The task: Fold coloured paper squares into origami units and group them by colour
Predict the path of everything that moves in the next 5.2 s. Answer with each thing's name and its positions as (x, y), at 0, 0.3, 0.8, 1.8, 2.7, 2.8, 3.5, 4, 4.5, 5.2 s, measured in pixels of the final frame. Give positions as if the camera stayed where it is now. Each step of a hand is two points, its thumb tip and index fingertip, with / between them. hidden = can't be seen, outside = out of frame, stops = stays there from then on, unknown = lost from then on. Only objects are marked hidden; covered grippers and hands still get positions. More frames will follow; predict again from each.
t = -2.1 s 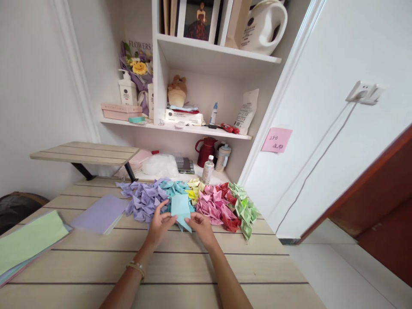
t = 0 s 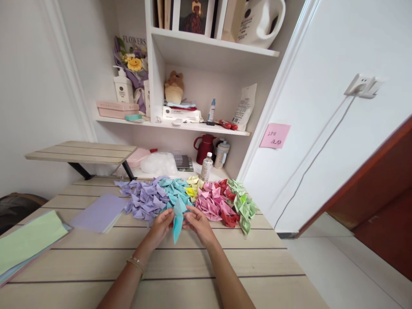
light blue origami paper: (178, 218) (181, 219) (182, 218) (179, 227) (184, 222) (184, 222) (182, 218) (181, 220) (179, 218) (180, 215)
left hand: (177, 215)/(179, 213) (178, 216)/(179, 213) (177, 215)/(177, 217) (177, 216)/(177, 212) (180, 223)/(180, 216) (179, 222)/(180, 216) (180, 222)/(179, 214) (179, 220)/(178, 222) (177, 215)/(177, 212) (179, 218)/(181, 213)
right hand: (188, 217)/(186, 208) (186, 219)/(183, 215) (188, 215)/(182, 218) (188, 227)/(183, 222) (190, 215)/(190, 218) (190, 215)/(191, 216) (184, 223)/(186, 213) (188, 220)/(186, 219) (183, 220)/(181, 218) (184, 219)/(184, 212)

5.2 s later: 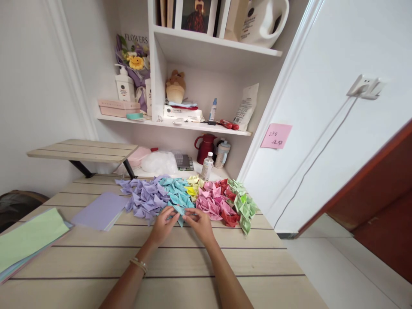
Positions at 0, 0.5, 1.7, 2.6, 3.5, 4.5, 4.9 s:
light blue origami paper: (180, 214) (179, 212) (178, 212) (179, 214) (182, 217) (183, 224) (181, 206)

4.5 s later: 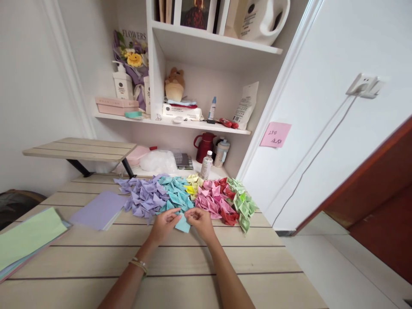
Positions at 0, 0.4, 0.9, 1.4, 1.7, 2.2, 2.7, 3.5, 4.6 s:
light blue origami paper: (183, 223) (180, 205) (181, 216) (182, 212) (182, 216) (183, 216) (182, 214) (183, 216) (180, 222)
left hand: (182, 218)/(182, 212) (179, 213)/(174, 213) (178, 214)/(177, 210) (179, 215)/(180, 212) (181, 217)/(182, 211) (181, 216)/(179, 217) (179, 214)/(179, 215) (181, 217)/(180, 215) (181, 218)/(183, 221)

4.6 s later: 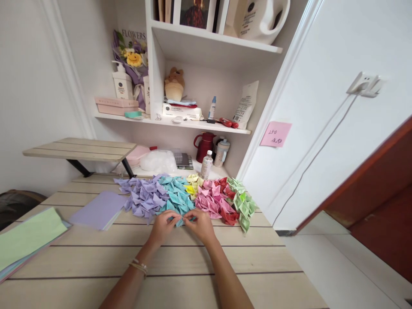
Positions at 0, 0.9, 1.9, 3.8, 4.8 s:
light green origami paper: (28, 237) (28, 237) (28, 237) (28, 237) (138, 196)
left hand: (181, 218)/(182, 221) (178, 212)/(178, 215) (180, 214)/(178, 216) (174, 210)/(185, 215) (172, 208)/(178, 218)
right hand: (185, 220)/(184, 219) (182, 223)/(179, 224) (179, 220)/(182, 215) (42, 248)/(28, 237) (156, 190)/(158, 190)

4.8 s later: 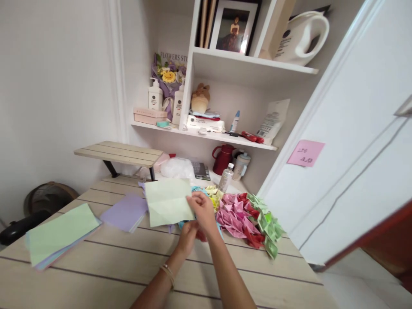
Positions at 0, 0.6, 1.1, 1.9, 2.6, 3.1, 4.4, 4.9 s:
light green origami paper: (169, 202) (208, 219) (204, 212) (210, 220) (214, 215) (202, 235) (207, 225) (207, 225)
left hand: (200, 219)/(204, 230) (196, 217)/(194, 209) (200, 216)/(199, 216) (207, 230)/(205, 217) (203, 224)/(202, 225) (202, 224)/(202, 218) (206, 228)/(206, 220) (205, 228)/(205, 216)
right hand: (188, 198)/(189, 199) (227, 221)/(221, 217) (221, 229)/(214, 217) (219, 227)/(216, 226) (217, 226)/(217, 219) (212, 239)/(208, 234) (214, 225)/(213, 220) (214, 225)/(209, 219)

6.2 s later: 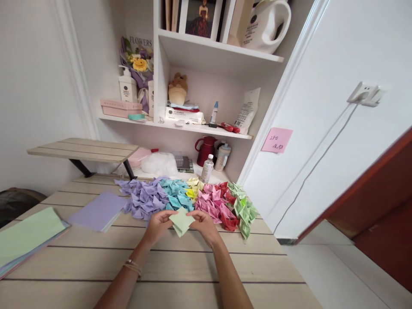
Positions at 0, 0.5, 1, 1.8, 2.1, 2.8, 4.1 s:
right hand: (188, 225)/(188, 216) (192, 218)/(191, 218) (190, 215)/(192, 206) (187, 229)/(184, 214) (186, 219)/(187, 221) (188, 218)/(184, 215) (185, 224)/(184, 216)

